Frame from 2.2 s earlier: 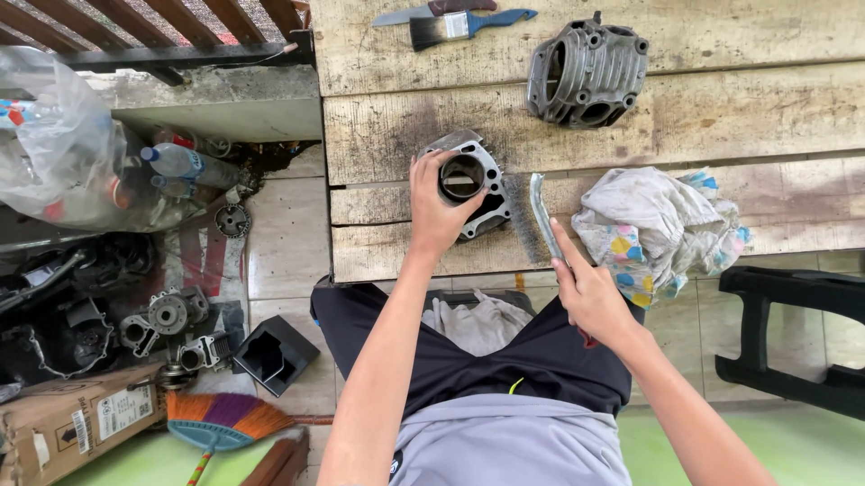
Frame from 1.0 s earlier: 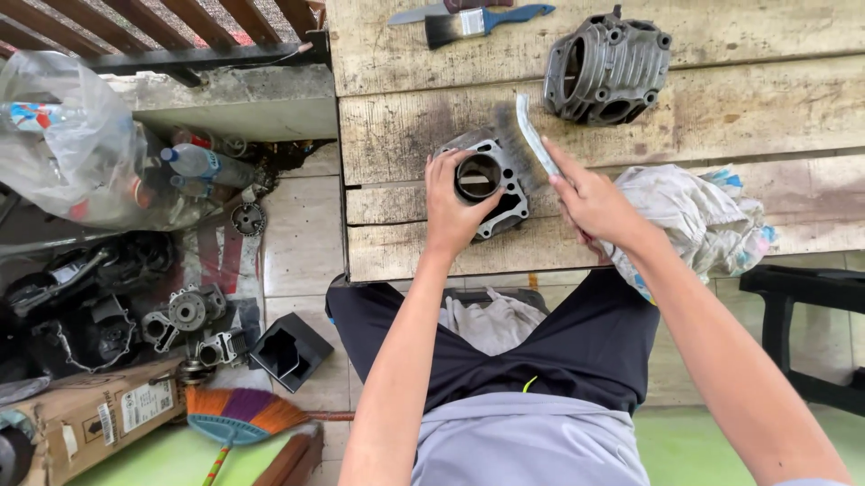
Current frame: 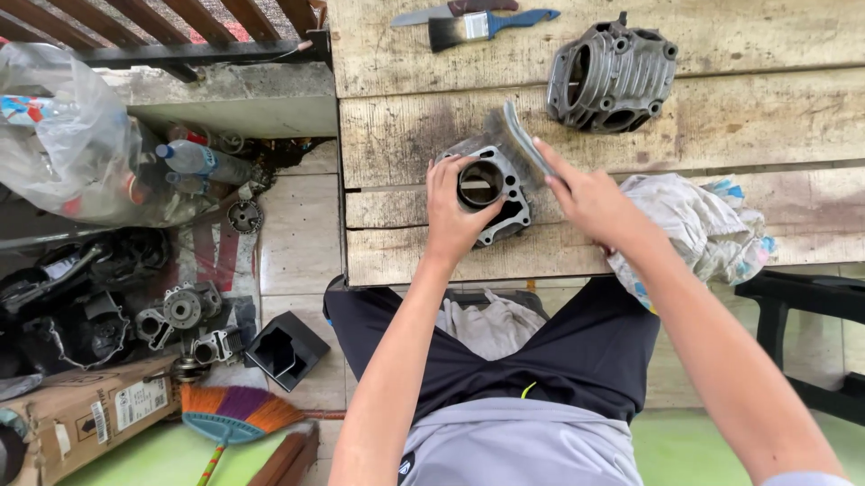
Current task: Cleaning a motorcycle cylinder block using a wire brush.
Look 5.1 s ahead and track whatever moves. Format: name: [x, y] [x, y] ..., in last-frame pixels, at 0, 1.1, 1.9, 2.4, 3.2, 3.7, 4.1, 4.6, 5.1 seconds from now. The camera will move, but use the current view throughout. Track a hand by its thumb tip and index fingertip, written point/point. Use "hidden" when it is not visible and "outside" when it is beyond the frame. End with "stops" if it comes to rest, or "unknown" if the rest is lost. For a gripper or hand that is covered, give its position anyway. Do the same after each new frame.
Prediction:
wire brush with red handle: [539, 163] [569, 245] [507, 128] [555, 200] [554, 201] [517, 151] [552, 226] [550, 227] [507, 139]
right hand: [551, 183]/[531, 144] [573, 267]/[563, 225] [519, 145]/[504, 103] [555, 224]/[545, 174] [552, 219]/[544, 171] [535, 165]/[514, 131] [561, 250]/[545, 209] [556, 248]/[542, 207] [522, 152]/[502, 121]

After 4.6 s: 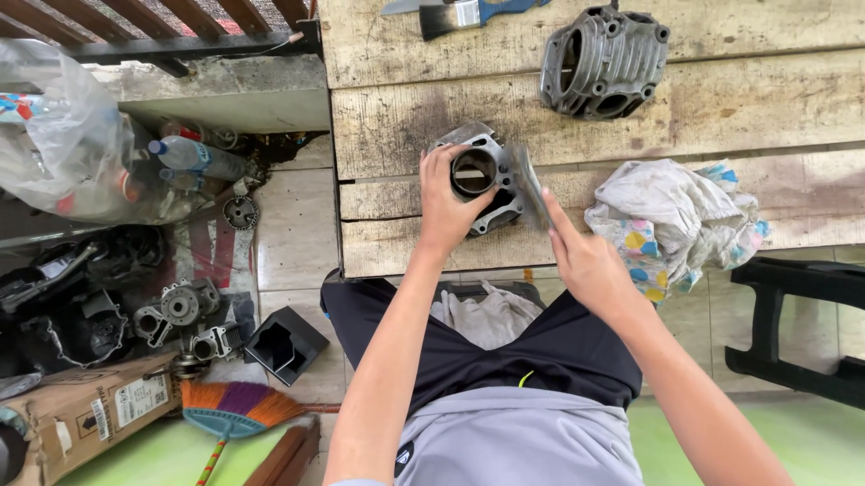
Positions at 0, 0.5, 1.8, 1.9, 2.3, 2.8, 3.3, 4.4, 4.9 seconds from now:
wire brush with red handle: [543, 213] [499, 125] [519, 144] [506, 131] [531, 178] [556, 229] [522, 164] [549, 233] [531, 167]
right hand: [550, 234]/[535, 193] [515, 138]/[494, 107] [529, 168]/[513, 127] [515, 150]/[498, 112] [539, 202]/[525, 158] [562, 253]/[551, 210] [532, 188]/[518, 145] [556, 260]/[547, 215] [538, 194]/[525, 150]

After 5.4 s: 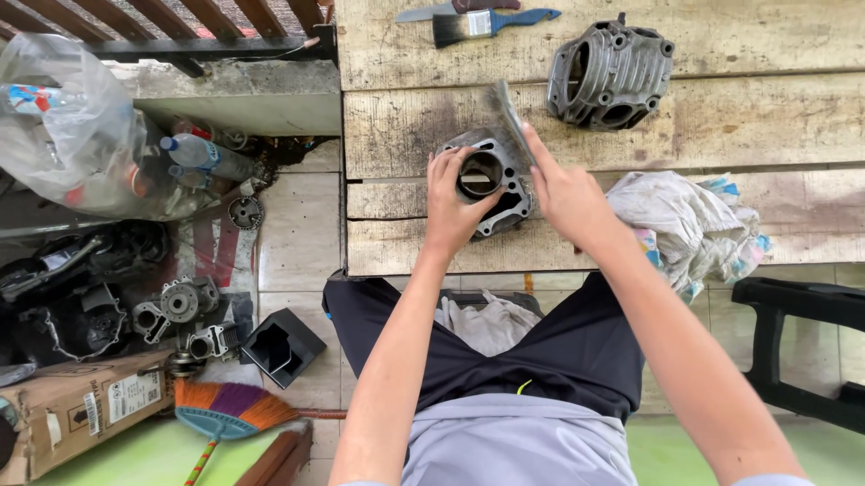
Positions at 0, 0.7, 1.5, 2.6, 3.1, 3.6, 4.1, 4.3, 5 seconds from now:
wire brush with red handle: [523, 146] [559, 217] [514, 136] [555, 210] [517, 134] [551, 216] [567, 226] [555, 199] [547, 178]
right hand: [535, 166]/[522, 122] [563, 240]/[552, 197] [531, 157]/[512, 118] [559, 236]/[547, 192] [533, 153]/[519, 112] [553, 244]/[546, 200] [577, 254]/[565, 212] [556, 224]/[546, 176] [546, 206]/[542, 160]

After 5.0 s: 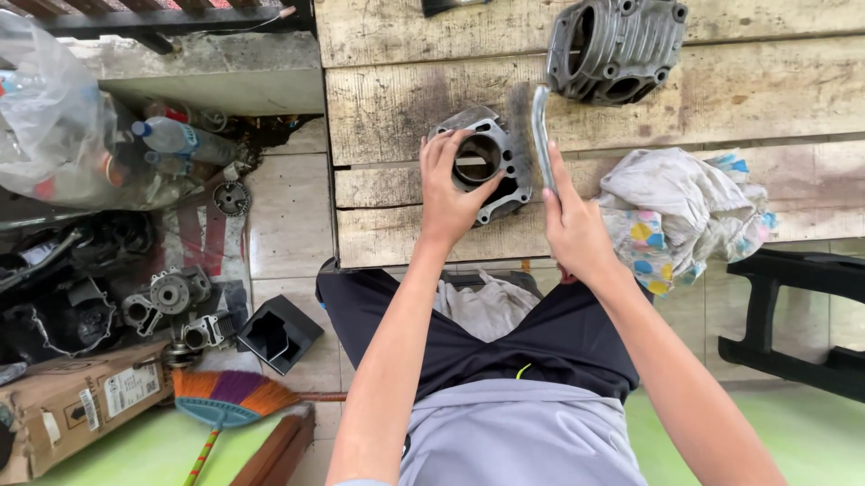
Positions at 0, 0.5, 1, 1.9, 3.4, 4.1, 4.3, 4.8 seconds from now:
wire brush with red handle: [546, 163] [568, 232] [552, 176] [556, 203] [547, 167] [564, 212] [550, 167] [519, 116]
right hand: [545, 193]/[540, 144] [570, 258]/[567, 213] [554, 203]/[544, 152] [563, 230]/[547, 185] [549, 200]/[542, 149] [572, 239]/[558, 191] [557, 190]/[554, 139] [530, 139]/[513, 87]

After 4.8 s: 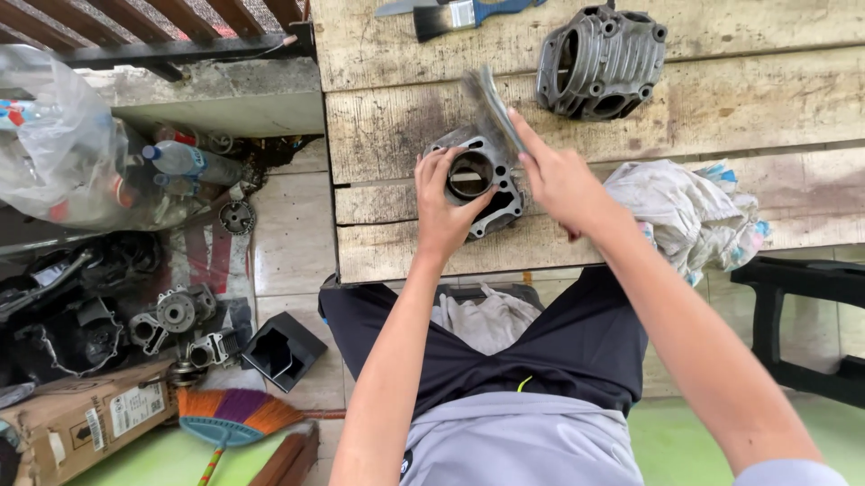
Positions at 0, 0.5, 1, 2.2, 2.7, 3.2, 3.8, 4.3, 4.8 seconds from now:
wire brush with red handle: [511, 132] [560, 217] [562, 234] [549, 206] [555, 206] [483, 106] [558, 208] [559, 238] [528, 185]
left hand: [497, 188]/[463, 146] [497, 191]/[463, 149] [498, 189]/[464, 147] [498, 190]/[463, 149] [499, 192]/[465, 148] [498, 193]/[465, 150] [500, 187]/[467, 145] [489, 205]/[470, 138] [470, 178]/[471, 148]
right hand: [522, 154]/[504, 105] [565, 241]/[553, 196] [565, 258]/[559, 213] [553, 234]/[542, 186] [557, 233]/[545, 183] [498, 126]/[479, 81] [565, 235]/[554, 189] [559, 261]/[562, 220] [527, 206]/[533, 164]

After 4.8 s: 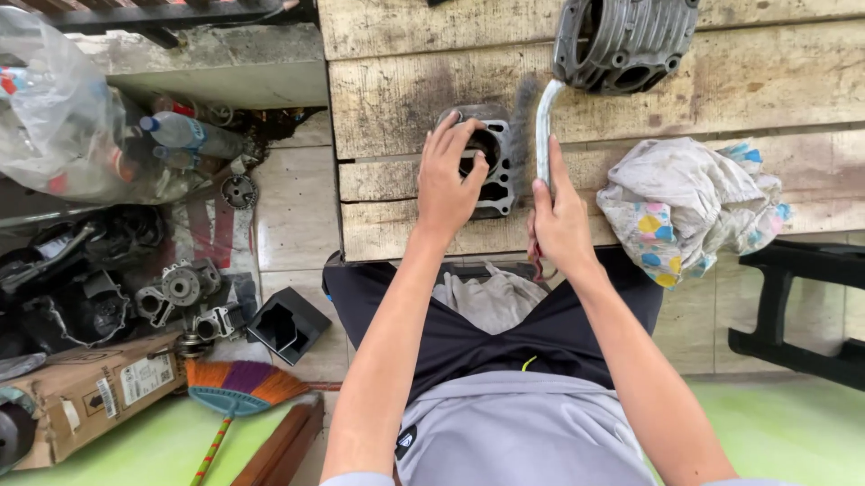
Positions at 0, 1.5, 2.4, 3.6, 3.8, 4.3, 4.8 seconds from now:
wire brush with red handle: [542, 162] [555, 188] [552, 179] [538, 120] [548, 164] [573, 224] [552, 191]
right hand: [540, 185]/[548, 140] [552, 208]/[560, 167] [543, 210]/[553, 157] [540, 143]/[539, 94] [548, 198]/[552, 150] [573, 248]/[579, 203] [555, 215]/[554, 171]

